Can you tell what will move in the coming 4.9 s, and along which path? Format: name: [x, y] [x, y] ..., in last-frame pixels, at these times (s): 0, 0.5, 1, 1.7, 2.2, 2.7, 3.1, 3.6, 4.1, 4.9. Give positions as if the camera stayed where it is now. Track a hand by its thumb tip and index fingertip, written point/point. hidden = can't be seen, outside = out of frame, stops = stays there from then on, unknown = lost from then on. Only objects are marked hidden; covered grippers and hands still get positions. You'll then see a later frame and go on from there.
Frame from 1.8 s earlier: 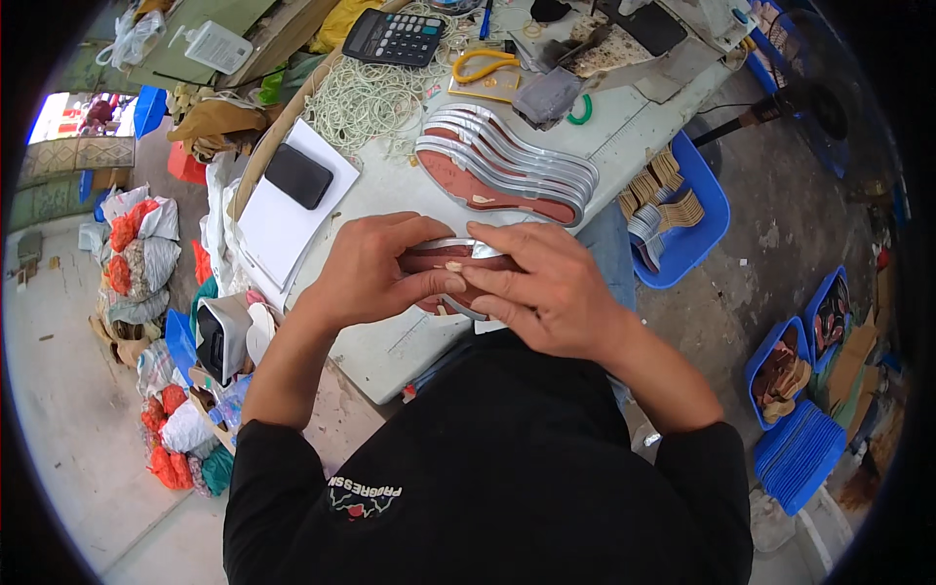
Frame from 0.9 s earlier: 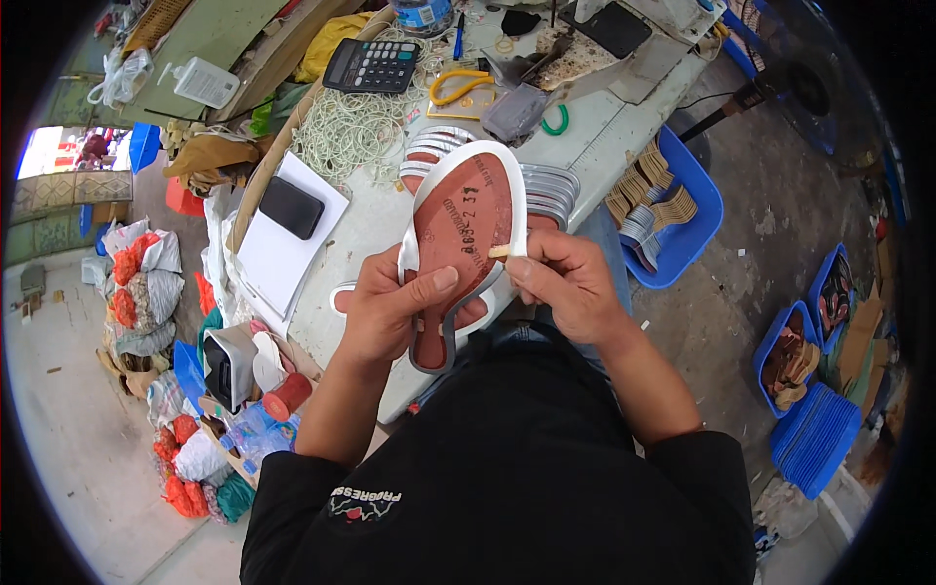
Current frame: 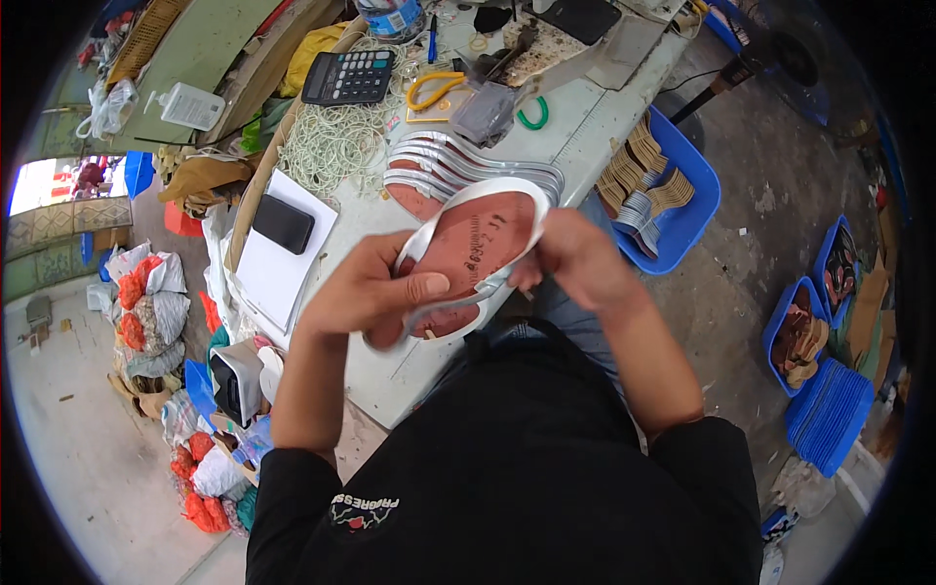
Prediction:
red-brown insole with silver trim: [450, 263] [472, 124] [420, 123] [493, 185] [463, 163] [424, 295] [411, 306] [433, 228] stops
red-brown insole with silver trim: [442, 319] [442, 319] [442, 319] [442, 319] [442, 319] [442, 319] [422, 313] [412, 310] [409, 312] [437, 304]
left hand: [446, 275]/[451, 255] [448, 107]/[442, 99] [388, 115]/[390, 118] [470, 184]/[474, 170] [450, 142]/[455, 144] [459, 302]/[456, 273] [444, 304]/[443, 275] [385, 330]/[380, 290] [378, 320]/[376, 293] [428, 310]/[416, 271]
right hand: [519, 231]/[503, 238] [533, 133]/[519, 138] [466, 103]/[514, 131] [490, 102]/[516, 129] [489, 186]/[498, 225] [444, 314]/[439, 255] [444, 323]/[442, 271] [471, 231]/[473, 192] [436, 309]/[436, 268] [442, 258]/[449, 259]

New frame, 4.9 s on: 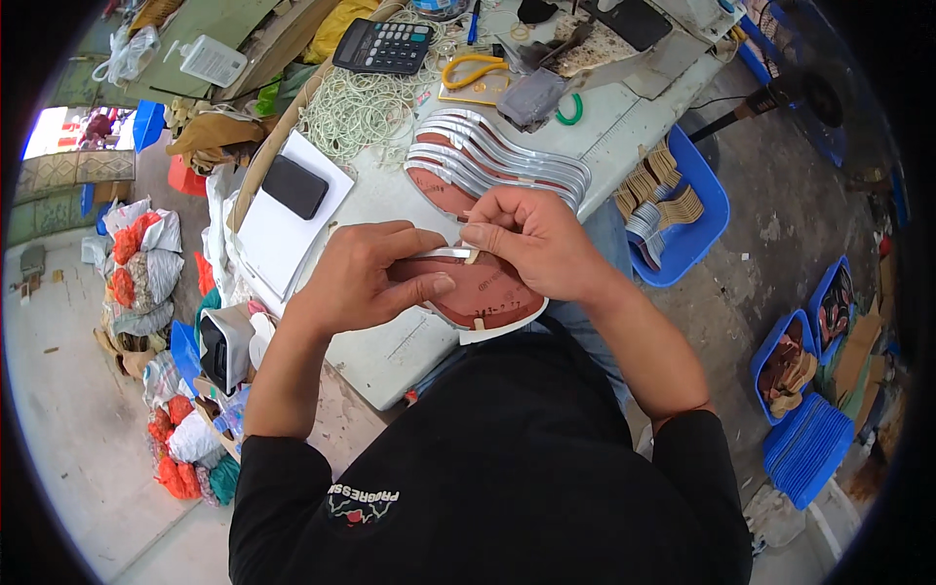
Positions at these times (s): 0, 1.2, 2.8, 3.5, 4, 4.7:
red-brown insole with silver trim: [456, 282] [471, 213] [471, 93] [507, 173] [511, 147] [453, 237]
left hand: [445, 287]/[437, 247] [472, 258]/[466, 225] [438, 79]/[434, 81] [502, 156]/[505, 152] [509, 107]/[511, 109] [462, 267]/[464, 232]
right hand: [467, 236]/[473, 238] [524, 250]/[537, 263] [521, 88]/[546, 114] [527, 85]/[559, 113] [532, 155]/[523, 197] [477, 265]/[481, 222]

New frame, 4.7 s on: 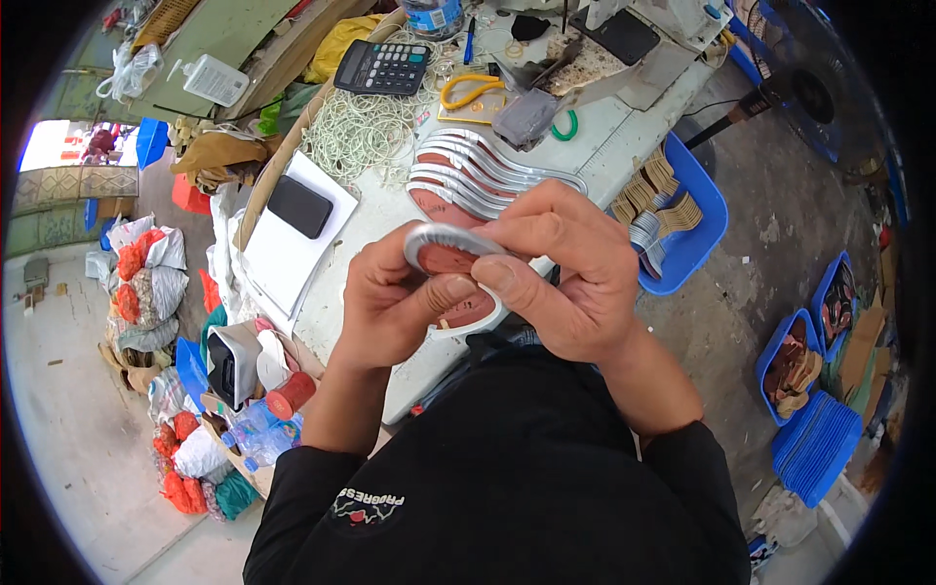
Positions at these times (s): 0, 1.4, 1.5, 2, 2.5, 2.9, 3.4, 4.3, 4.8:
red-brown insole with silver trim: [453, 256] [453, 226] stops
red-brown insole with silver trim: [462, 312] [415, 305] [420, 303] [452, 298] [459, 279] [447, 267] [473, 239] [496, 174] [477, 116]
left hand: [462, 283]/[464, 250] [394, 321]/[393, 276] [403, 318]/[396, 273] [439, 315]/[437, 261] [454, 300]/[441, 255] [451, 276]/[468, 256] [480, 291]/[470, 251] [470, 164]/[458, 145] [447, 95]/[448, 95]
right hand: [475, 282]/[478, 242] [450, 299]/[454, 267] [446, 288]/[448, 264] [467, 253]/[473, 258] [482, 283]/[490, 259] [501, 236]/[501, 244] [514, 272]/[529, 272] [553, 178]/[534, 186] [529, 117]/[533, 122]

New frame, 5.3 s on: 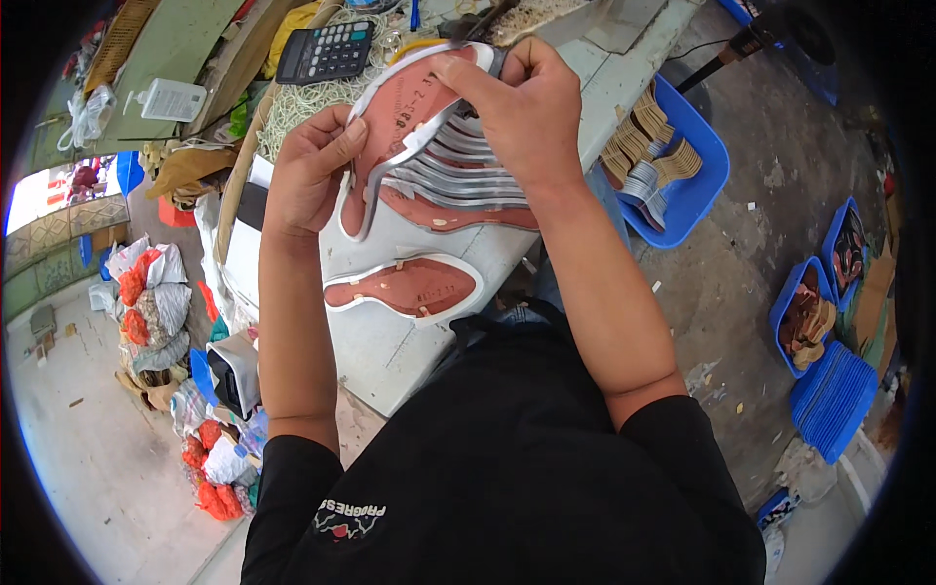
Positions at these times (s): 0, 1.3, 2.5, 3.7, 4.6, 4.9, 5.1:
red-brown insole with silver trim: [392, 132] [414, 223] [438, 239] [447, 229] stops
red-brown insole with silver trim: [405, 287] [405, 287] [405, 287] [387, 304] [410, 287] [412, 276] [419, 253]
left hand: [359, 122]/[371, 121] [409, 273]/[413, 245] [286, 227]/[343, 177] [382, 316]/[364, 277] [419, 294]/[403, 247] [425, 290]/[411, 242] [416, 279]/[404, 244]
right hand: [446, 70]/[511, 97] [449, 244]/[465, 226] [526, 281]/[478, 228] [406, 281]/[406, 252] [435, 252]/[439, 242] [448, 274]/[437, 242] [467, 249]/[456, 220]

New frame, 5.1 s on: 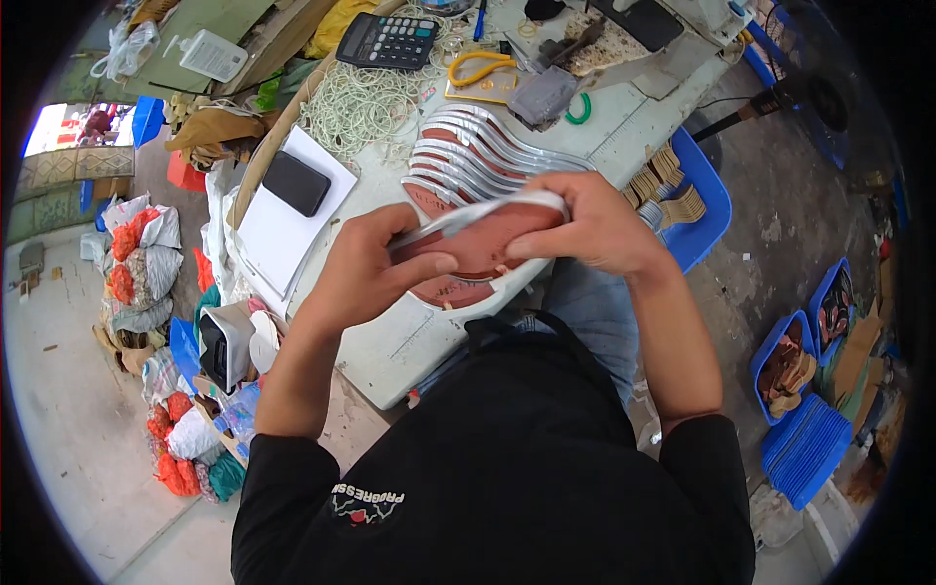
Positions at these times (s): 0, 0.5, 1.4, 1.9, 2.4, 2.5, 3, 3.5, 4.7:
red-brown insole with silver trim: [468, 241] [451, 235] [486, 224] [518, 106] [459, 107] [457, 118] [525, 176] [517, 142] [480, 230]
red-brown insole with silver trim: [446, 292] [446, 292] [446, 292] [446, 292] [446, 292] [446, 292] [446, 292] [446, 292] [421, 287]
left hand: [455, 267]/[446, 233] [448, 242]/[464, 215] [474, 234]/[469, 218] [493, 82]/[485, 75] [423, 89]/[433, 90] [421, 103]/[433, 101] [516, 159]/[519, 148] [507, 112]/[511, 110] [392, 305]/[394, 268]
right hand: [512, 246]/[502, 219] [518, 243]/[519, 264] [571, 199]/[541, 207] [573, 127]/[559, 126] [520, 82]/[567, 121] [523, 82]/[568, 121] [541, 95]/[566, 120] [535, 163]/[536, 205] [508, 245]/[508, 210]

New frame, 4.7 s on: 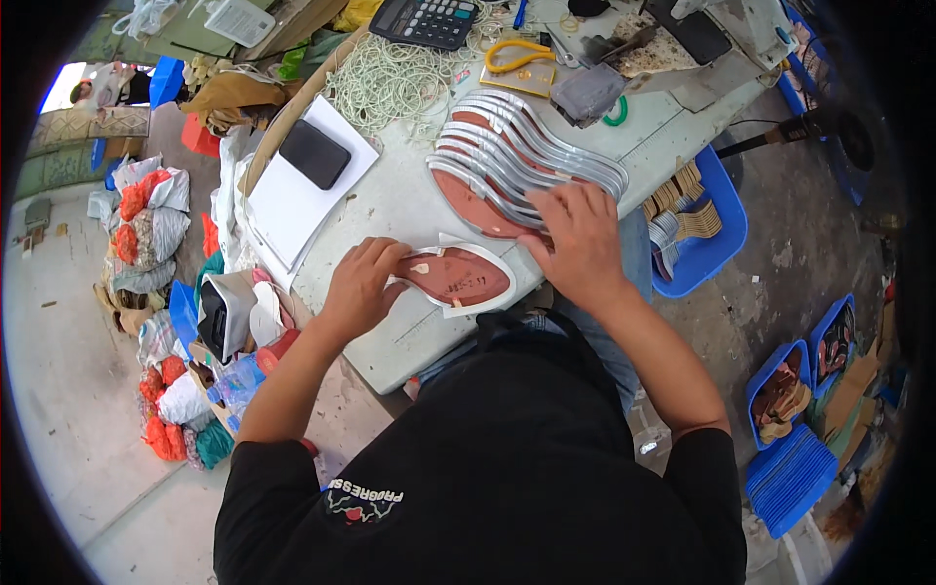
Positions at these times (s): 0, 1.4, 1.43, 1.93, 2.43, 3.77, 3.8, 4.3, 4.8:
red-brown insole with silver trim: [436, 273] [480, 249] [481, 249] [489, 243] [501, 208] [511, 74] [508, 74] [499, 134] [569, 165]
left hand: [403, 289]/[409, 251] [480, 266]/[479, 206] [478, 263]/[476, 203] [492, 256]/[508, 222] [510, 249]/[504, 210] [487, 53]/[482, 53] [483, 54]/[478, 56] [482, 115]/[487, 115] [573, 134]/[576, 126]
right hand: [531, 241]/[536, 205] [525, 249]/[528, 204] [527, 250]/[528, 205] [550, 247]/[548, 272] [531, 266]/[547, 262] [577, 86]/[596, 110] [574, 83]/[601, 114] [571, 70]/[612, 116] [592, 149]/[590, 187]

